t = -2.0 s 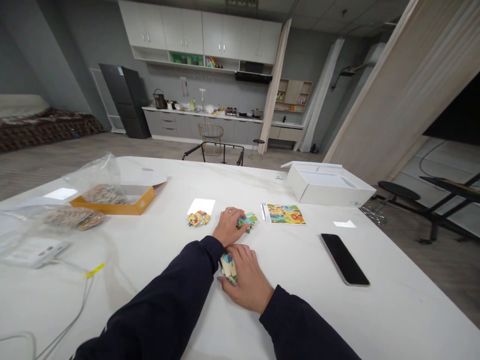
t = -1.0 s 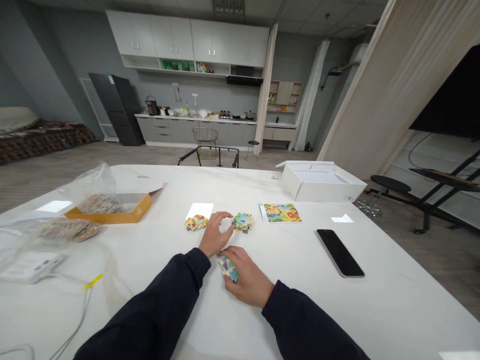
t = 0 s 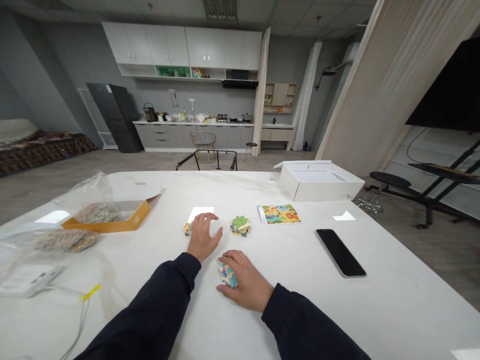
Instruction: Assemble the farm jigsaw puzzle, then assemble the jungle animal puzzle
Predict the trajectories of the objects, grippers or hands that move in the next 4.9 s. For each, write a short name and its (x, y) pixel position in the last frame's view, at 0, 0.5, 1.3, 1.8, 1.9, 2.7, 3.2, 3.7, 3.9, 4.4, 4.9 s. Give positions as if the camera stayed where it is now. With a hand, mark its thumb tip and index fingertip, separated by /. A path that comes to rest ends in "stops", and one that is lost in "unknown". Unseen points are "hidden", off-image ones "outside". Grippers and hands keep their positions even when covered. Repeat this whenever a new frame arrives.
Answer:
light blue puzzle piece: (214, 221) (195, 227) (195, 227) (195, 227) (195, 227) (195, 227) (195, 227) (195, 227) (195, 227) hidden hidden
green puzzle piece: (240, 222) (240, 222) (233, 265) (231, 271) (231, 271) (231, 271) hidden hidden hidden hidden hidden
green, yellow and blue puzzle piece: hidden hidden (239, 226) (239, 226) (239, 226) (228, 257) (231, 272) stops
teal and green puzzle piece: hidden hidden hidden hidden hidden (239, 225) (239, 225) (239, 225) (237, 223) (197, 227) (195, 227)
left hand: (220, 228)/(219, 221) (240, 229)/(238, 223) (231, 277)/(232, 269) (234, 231)/(233, 221) (234, 231)/(234, 223) (223, 267)/(219, 258) (230, 233)/(230, 225) (237, 230)/(233, 221) (235, 229)/(232, 220) (205, 230)/(203, 223) (232, 228)/(232, 221)
right hand: (220, 292)/(217, 262) (220, 291)/(218, 265) (219, 298)/(223, 254) (217, 295)/(219, 262) (218, 295)/(219, 263) (217, 295)/(232, 241) (218, 298)/(220, 259) stops

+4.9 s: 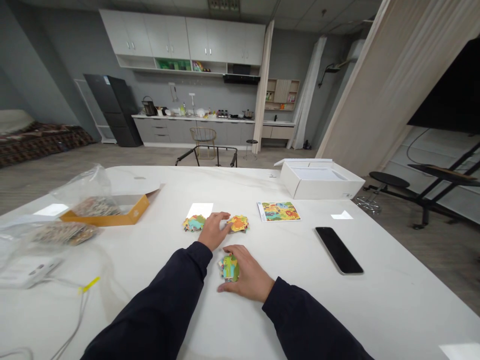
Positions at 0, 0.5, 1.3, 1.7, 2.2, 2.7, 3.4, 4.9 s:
orange and yellow puzzle piece: (238, 222) (225, 221) (230, 268) (230, 268) hidden hidden hidden hidden
yellow lion-pattern puzzle piece: hidden (239, 221) (238, 222) (232, 223) (230, 264) (229, 267) hidden hidden
red and yellow striped puzzle piece: hidden hidden hidden hidden (239, 222) (240, 222) (223, 257) (231, 270)
left hand: (232, 224)/(232, 218) (223, 233)/(222, 225) (235, 229)/(235, 219) (231, 228)/(228, 220) (224, 264)/(227, 257) (233, 228)/(234, 219) (219, 263)/(221, 254) (228, 230)/(223, 220)
right hand: (217, 296)/(221, 252) (217, 290)/(229, 246) (215, 298)/(218, 256) (216, 297)/(220, 254) (216, 294)/(221, 248) (215, 293)/(218, 254) (215, 291)/(229, 240) (214, 301)/(218, 255)

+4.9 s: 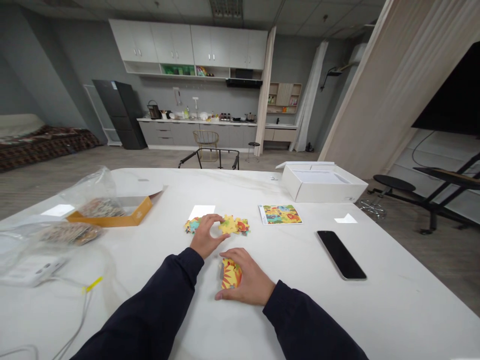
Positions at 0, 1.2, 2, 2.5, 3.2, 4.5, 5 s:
yellow puzzle piece with green patch: (229, 225) (229, 269) (228, 268) (228, 268) (228, 268) hidden hidden
red and orange puzzle piece: (242, 225) (242, 225) (243, 226) (202, 223) (193, 224) hidden hidden
green and red puzzle piece: hidden hidden hidden (239, 224) (222, 216) hidden hidden
teal corner puzzle piece with red leaves: hidden hidden hidden hidden (239, 224) (228, 268) (229, 270)
left hand: (229, 233)/(224, 222) (230, 229)/(234, 221) (244, 234)/(244, 225) (205, 226)/(204, 221) (224, 227)/(222, 219) (223, 276)/(229, 267) (206, 229)/(196, 211)
right hand: (214, 304)/(219, 257) (221, 289)/(219, 254) (215, 301)/(219, 251) (215, 301)/(219, 252) (216, 300)/(224, 245) (218, 310)/(224, 246) (216, 302)/(221, 251)

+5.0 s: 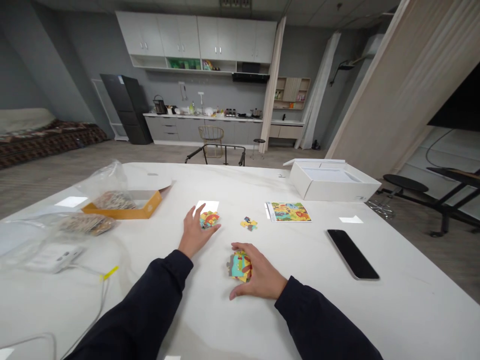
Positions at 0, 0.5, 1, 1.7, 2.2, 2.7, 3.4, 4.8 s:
large stack of puzzle pieces: (241, 268) (241, 268) (241, 268) (240, 269) (243, 225) (246, 220) (249, 224) (250, 222)
teal corner puzzle piece with red leaves: (240, 265) (240, 265) (240, 265) (239, 267) (242, 223) (245, 216) (249, 221) (218, 294)
yellow and grey puzzle piece: (248, 224) (248, 222) (213, 212) (212, 215) (210, 214) (207, 216) stops
left hand: (216, 224)/(207, 206) (216, 223)/(215, 213) (211, 221)/(205, 205) (215, 218)/(218, 214) (215, 218)/(214, 210) (243, 227)/(245, 214) (250, 228)/(253, 219) (227, 244)/(229, 238)
right hand: (230, 295)/(233, 246) (248, 226)/(251, 214) (216, 219)/(216, 209) (232, 289)/(228, 251) (244, 233)/(244, 217) (247, 228)/(245, 210) (251, 236)/(254, 215) (247, 224)/(250, 213)

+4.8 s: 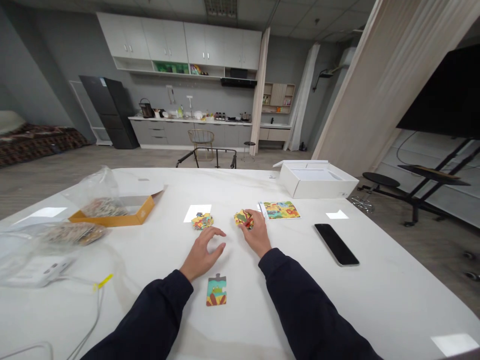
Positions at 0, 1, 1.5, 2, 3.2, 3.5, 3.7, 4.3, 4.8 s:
yellow, olive and red puzzle piece: (244, 217) (244, 239) (237, 246) (238, 284) (235, 289) stops
left hand: (224, 242)/(225, 237) (235, 248)/(232, 231) (237, 254)/(234, 233) (219, 285)/(219, 275) stops
right hand: (242, 223)/(244, 212) (246, 236)/(244, 230) (240, 241)/(241, 234) (239, 273)/(241, 268) (239, 285)/(239, 279) stops

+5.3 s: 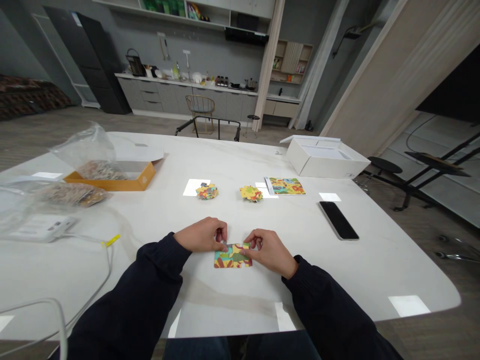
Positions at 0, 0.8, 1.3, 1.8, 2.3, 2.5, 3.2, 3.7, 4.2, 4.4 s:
yellow, olive and red puzzle piece: (241, 255) (255, 258) (250, 254) (251, 255) (253, 249) (253, 249) (285, 220) (284, 219) (283, 219) (279, 219)
left hand: (226, 251)/(224, 243) (222, 248)/(223, 239) (223, 250)/(223, 242) (224, 251)/(224, 243) (224, 251)/(223, 243) (224, 251)/(223, 243) (224, 250)/(223, 243) (224, 250)/(224, 243) (229, 244)/(225, 240) (232, 233)/(226, 234)
right hand: (243, 252)/(246, 246) (258, 254)/(265, 251) (252, 259)/(252, 243) (260, 272)/(254, 247) (263, 262)/(254, 242) (263, 262)/(253, 240) (292, 229)/(290, 215) (289, 226)/(288, 212) (290, 218)/(291, 206) (278, 201)/(277, 194)

